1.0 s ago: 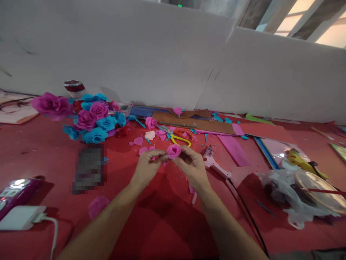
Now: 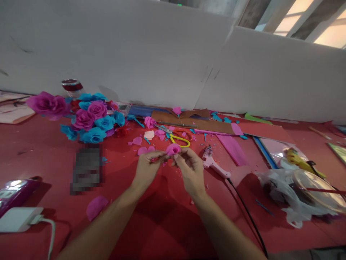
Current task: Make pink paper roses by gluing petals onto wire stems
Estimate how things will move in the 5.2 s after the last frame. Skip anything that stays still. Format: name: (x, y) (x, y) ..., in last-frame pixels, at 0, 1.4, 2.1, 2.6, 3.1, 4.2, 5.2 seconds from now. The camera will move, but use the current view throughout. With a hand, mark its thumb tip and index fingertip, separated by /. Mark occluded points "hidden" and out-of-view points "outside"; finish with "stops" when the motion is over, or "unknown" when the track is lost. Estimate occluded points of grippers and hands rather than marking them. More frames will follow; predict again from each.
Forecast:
pink paper rose bud on wire stem: (173, 149) (176, 149) (173, 148) (170, 146) (165, 137) (168, 142) (176, 149)
pink hot glue gun: (214, 164) (214, 164) (214, 164) (210, 160) (220, 159) (184, 168) (219, 168)
left hand: (169, 157)/(170, 156) (171, 157)/(172, 154) (169, 155)/(168, 155) (165, 153)/(163, 149) (163, 152)/(161, 150) (167, 156)/(164, 154) (171, 162)/(170, 161)
right hand: (176, 154)/(175, 156) (174, 156)/(172, 154) (171, 157)/(172, 155) (210, 164)/(206, 153) (216, 165)/(216, 159) (181, 178)/(181, 178) (177, 155)/(175, 153)

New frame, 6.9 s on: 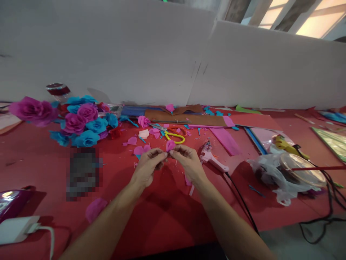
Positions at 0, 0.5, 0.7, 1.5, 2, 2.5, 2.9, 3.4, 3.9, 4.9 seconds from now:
pink paper rose bud on wire stem: (170, 146) (167, 142) (171, 145) (169, 152) (167, 146) (168, 152) (164, 151) (164, 150) (172, 153) (174, 156)
left hand: (168, 154)/(165, 156) (169, 156)/(167, 156) (170, 155)/(169, 160) (170, 155)/(172, 154) (170, 155)/(170, 157) (171, 159)/(169, 159) (171, 159)/(170, 157) (169, 156)/(169, 155) (169, 159)/(167, 162) (169, 160)/(166, 165)
right hand: (171, 152)/(171, 154) (168, 154)/(168, 150) (168, 153)/(169, 151) (169, 156)/(171, 157) (173, 153)/(178, 150) (168, 160)/(170, 156) (169, 158)/(169, 157) (171, 157)/(169, 155) (182, 151)/(178, 153) (182, 150)/(180, 154)

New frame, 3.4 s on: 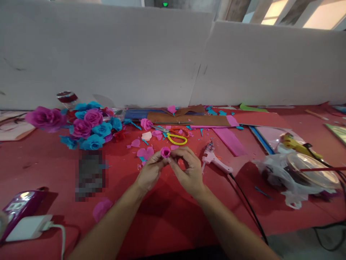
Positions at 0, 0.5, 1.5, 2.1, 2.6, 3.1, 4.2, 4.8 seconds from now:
pink paper rose bud on wire stem: (165, 152) (179, 154) (183, 157) (183, 157) (184, 158) (182, 156) (136, 143) (122, 139)
left hand: (170, 158)/(170, 157) (170, 161)/(169, 164) (170, 162)/(168, 166) (171, 163)/(168, 166) (173, 165)/(169, 169) (170, 162)/(168, 165) (136, 150)/(135, 149) (141, 146)/(139, 143)
right hand: (172, 159)/(170, 157) (182, 153)/(179, 156) (182, 152)/(180, 156) (181, 154)/(180, 157) (180, 154)/(180, 159) (183, 151)/(182, 158) (171, 158)/(169, 163) (170, 157)/(167, 158)

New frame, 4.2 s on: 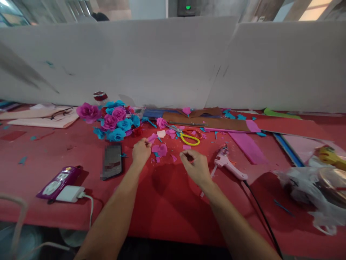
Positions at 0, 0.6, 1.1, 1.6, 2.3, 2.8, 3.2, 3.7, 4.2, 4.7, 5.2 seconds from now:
pink paper rose bud on wire stem: (152, 138) (142, 132) (151, 127) (150, 125) (155, 139) stops
pink hot glue gun: (228, 165) (228, 165) (228, 165) (228, 165) (228, 165) (228, 165) (228, 165) (228, 165) (226, 162) (230, 160) (204, 177)
pink paper petal: hidden hidden hidden hidden (181, 146) (182, 151) (180, 151) (181, 152) (181, 163) (178, 168) (178, 169)
left hand: (151, 144)/(150, 143) (156, 141)/(154, 138) (157, 142)/(157, 139) (150, 137)/(149, 136) (179, 147)/(175, 146) (182, 150)/(179, 149) (180, 149)/(179, 149) (180, 150)/(177, 151) (182, 159)/(179, 159) (177, 164)/(178, 164) (177, 165)/(177, 164)
right hand: (183, 155)/(181, 159) (182, 154)/(179, 155) (181, 155)/(183, 149) (183, 156)/(182, 151) (182, 152)/(182, 154) (183, 152)/(184, 153) (184, 152)/(184, 152) (182, 152)/(183, 151) (237, 173)/(234, 163) (224, 169)/(225, 164) (204, 182)/(207, 195)

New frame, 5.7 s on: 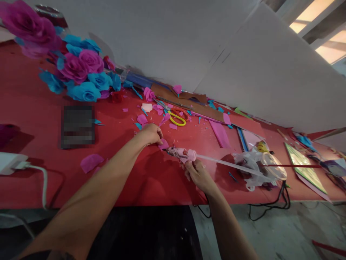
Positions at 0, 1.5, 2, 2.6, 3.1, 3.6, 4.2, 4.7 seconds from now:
pink paper rose bud on wire stem: (165, 119) (165, 119) (165, 119) (172, 103) (185, 112) (184, 117) (189, 118) (189, 117)
pink hot glue gun: (184, 155) (194, 148) (209, 141) stops
pink paper petal: (163, 144) (163, 145) (164, 130) (186, 120) stops
left hand: (161, 145)/(162, 140) (161, 144)/(161, 140) (162, 130)/(162, 127) (171, 113)/(170, 120) (182, 123)/(177, 130) (176, 124)/(175, 129) (176, 125)/(177, 129) (175, 126)/(177, 127)
right hand: (185, 160)/(184, 169) (193, 152)/(192, 158) (184, 133)/(181, 124) (193, 118)/(189, 116) (194, 117)/(190, 116) (194, 117)/(190, 117) (194, 117)/(189, 118) (194, 124)/(191, 118)

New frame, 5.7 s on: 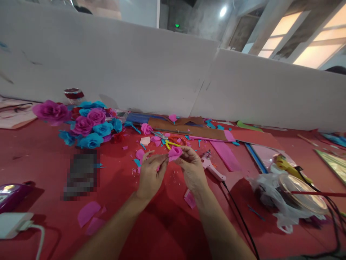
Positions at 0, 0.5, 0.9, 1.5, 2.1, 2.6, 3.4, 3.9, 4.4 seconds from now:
pink paper rose bud on wire stem: (175, 153) (175, 154) (176, 154) (174, 152) (173, 153) (174, 151) (170, 147) (165, 145) (165, 146)
pink hot glue gun: (212, 168) (212, 168) (212, 168) (212, 168) (212, 168) (212, 168) (212, 168) (207, 163) (202, 155)
left hand: (166, 161)/(172, 158) (166, 161)/(171, 158) (166, 161)/(170, 160) (166, 161)/(170, 160) (165, 161)/(169, 161) (167, 161)/(170, 162) (167, 157)/(170, 159) (162, 153)/(163, 153) (163, 153)/(164, 157)
right hand: (174, 159)/(178, 149) (172, 160)/(178, 149) (171, 158)/(178, 146) (170, 160)/(176, 147) (169, 160)/(168, 155) (172, 158)/(170, 156) (184, 152)/(179, 150) (212, 174)/(211, 167) (199, 161)/(194, 164)

